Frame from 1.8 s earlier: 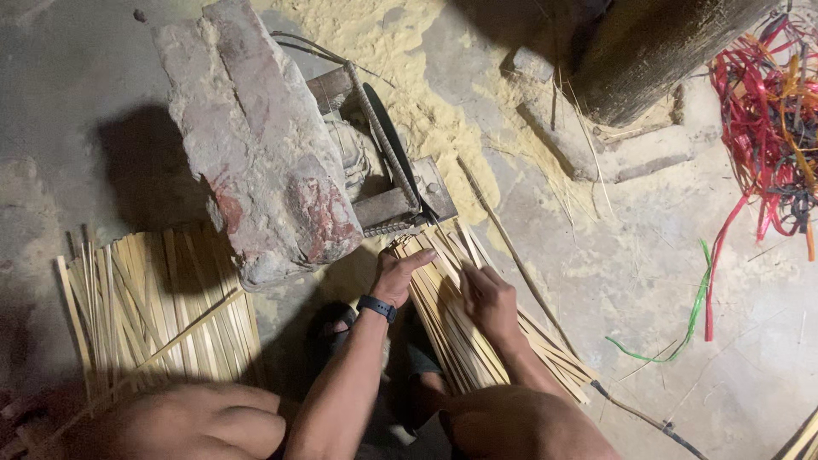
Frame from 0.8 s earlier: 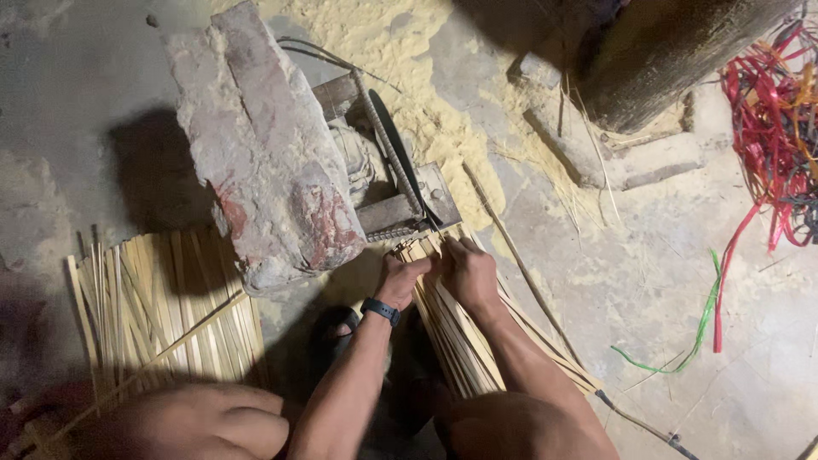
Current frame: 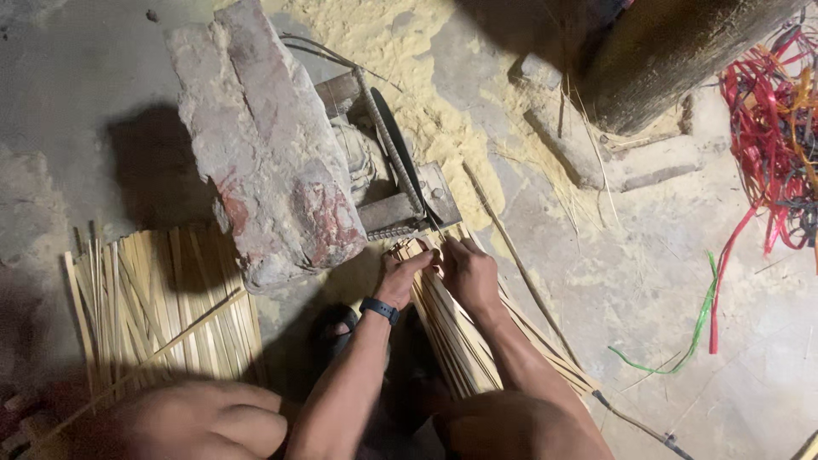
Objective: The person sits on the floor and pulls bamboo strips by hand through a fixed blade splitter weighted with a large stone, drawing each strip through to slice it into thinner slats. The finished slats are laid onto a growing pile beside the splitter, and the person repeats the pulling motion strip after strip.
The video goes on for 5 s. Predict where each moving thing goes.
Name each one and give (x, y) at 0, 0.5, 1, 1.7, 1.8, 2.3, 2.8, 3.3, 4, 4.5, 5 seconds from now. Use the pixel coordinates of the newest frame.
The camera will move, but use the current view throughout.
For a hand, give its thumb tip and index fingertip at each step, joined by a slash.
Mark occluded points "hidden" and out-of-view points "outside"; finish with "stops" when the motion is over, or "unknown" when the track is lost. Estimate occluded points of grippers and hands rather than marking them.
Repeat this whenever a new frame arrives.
left hand: (431, 252)/(420, 250) (434, 261)/(431, 254) (439, 259)/(439, 253) (440, 259)/(438, 255) (439, 259)/(441, 254) (430, 255)/(430, 249) (439, 257)/(440, 258) (437, 257)/(436, 248) (436, 258)/(434, 253) (428, 258)/(429, 245) (436, 262)/(438, 246)
right hand: (447, 254)/(444, 244) (459, 271)/(456, 262) (466, 292)/(464, 278) (465, 296)/(465, 282) (464, 295)/(461, 286) (440, 253)/(441, 244) (464, 282)/(463, 269) (474, 286)/(472, 269) (468, 283)/(467, 263) (443, 244)/(441, 230) (465, 280)/(461, 265)

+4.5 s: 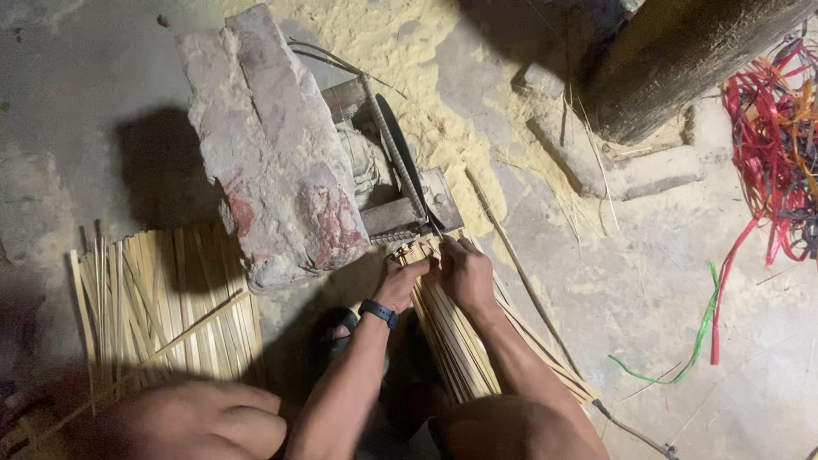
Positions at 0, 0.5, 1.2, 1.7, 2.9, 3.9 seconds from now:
right hand: (445, 249)/(443, 235) (466, 286)/(462, 270) (467, 288)/(463, 283) (449, 259)/(449, 254) (471, 284)/(470, 282) (446, 262)/(446, 247)

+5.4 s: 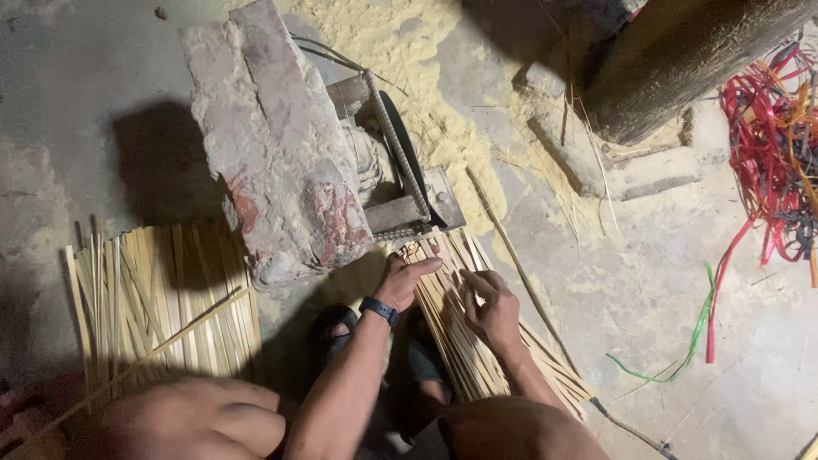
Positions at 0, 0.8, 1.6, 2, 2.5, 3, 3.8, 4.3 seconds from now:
left hand: (438, 265)/(439, 252) (427, 259)/(393, 259) (437, 258)/(432, 253) (436, 259)/(427, 245) (437, 259)/(437, 245) (431, 254)/(428, 244) (431, 265)/(434, 249) (438, 264)/(438, 248)
right hand: (460, 285)/(460, 273) (448, 255)/(449, 244) (459, 265)/(456, 252) (467, 279)/(462, 273) (467, 299)/(468, 284) (459, 262)/(456, 256) (451, 260)/(454, 267) (459, 312)/(460, 304)

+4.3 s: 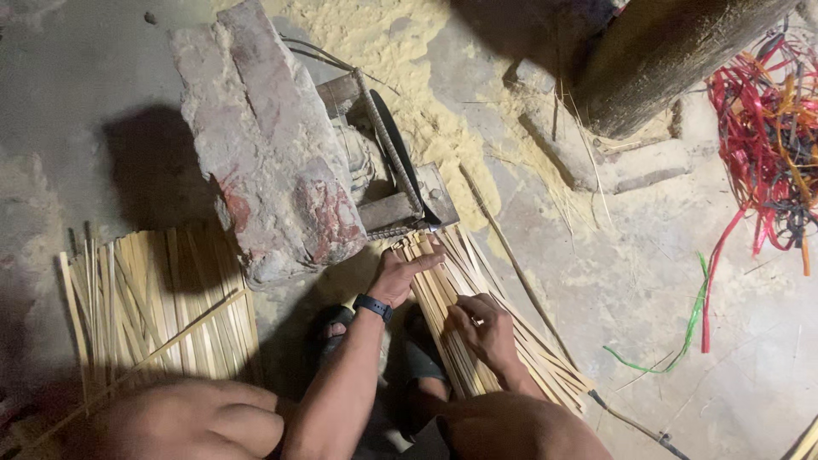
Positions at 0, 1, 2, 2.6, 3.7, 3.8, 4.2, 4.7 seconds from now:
left hand: (433, 262)/(433, 246) (425, 256)/(391, 259) (435, 260)/(392, 257) (429, 263)/(386, 262) (428, 257)/(407, 255) (428, 254)/(395, 255) (422, 257)/(416, 250) (414, 260)/(416, 253)
right hand: (455, 308)/(456, 300) (446, 251)/(448, 259) (461, 300)/(468, 277) (457, 266)/(454, 264) (461, 278)/(459, 270) (454, 269)/(451, 262) (469, 284)/(468, 269) (465, 299)/(458, 286)

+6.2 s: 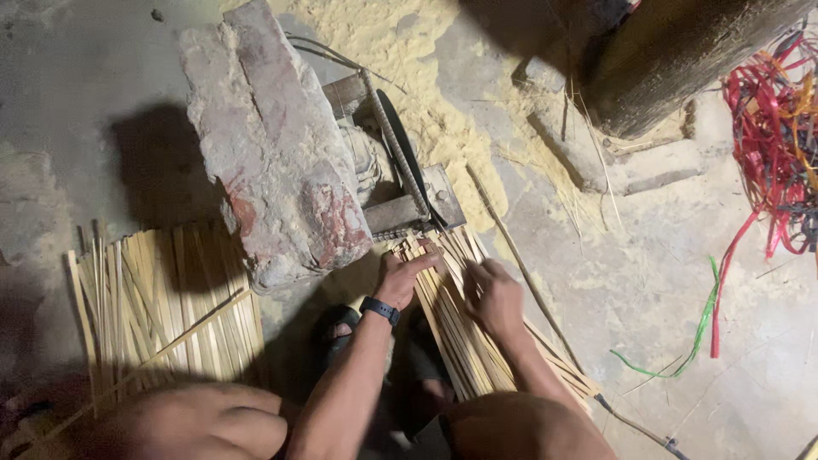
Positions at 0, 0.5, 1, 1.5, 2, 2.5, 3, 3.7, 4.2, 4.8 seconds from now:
left hand: (436, 254)/(407, 250) (432, 258)/(386, 260) (444, 254)/(440, 252) (436, 260)/(395, 256) (439, 253)/(416, 262) (449, 262)/(444, 260) (437, 255)/(423, 259) (439, 257)/(425, 248) (445, 259)/(443, 256) (442, 254)/(429, 247)
right hand: (466, 284)/(469, 270) (461, 266)/(457, 257) (474, 301)/(471, 280) (459, 271)/(458, 255) (458, 265)/(455, 254) (464, 298)/(461, 291) (455, 261)/(450, 246) (450, 264)/(452, 252) (470, 290)/(464, 279) (476, 299)/(477, 283)

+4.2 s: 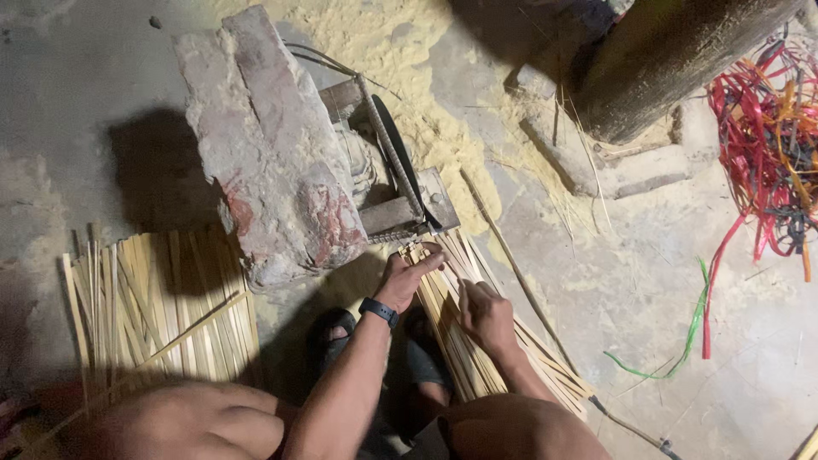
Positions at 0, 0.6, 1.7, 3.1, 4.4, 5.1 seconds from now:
left hand: (440, 262)/(438, 259) (437, 257)/(425, 251) (427, 262)/(412, 265) (431, 258)/(421, 254) stops
right hand: (465, 292)/(459, 281) (471, 300)/(471, 285) (441, 260)/(442, 250) (463, 279)/(460, 272) (466, 293)/(469, 274) (467, 289)/(462, 272)

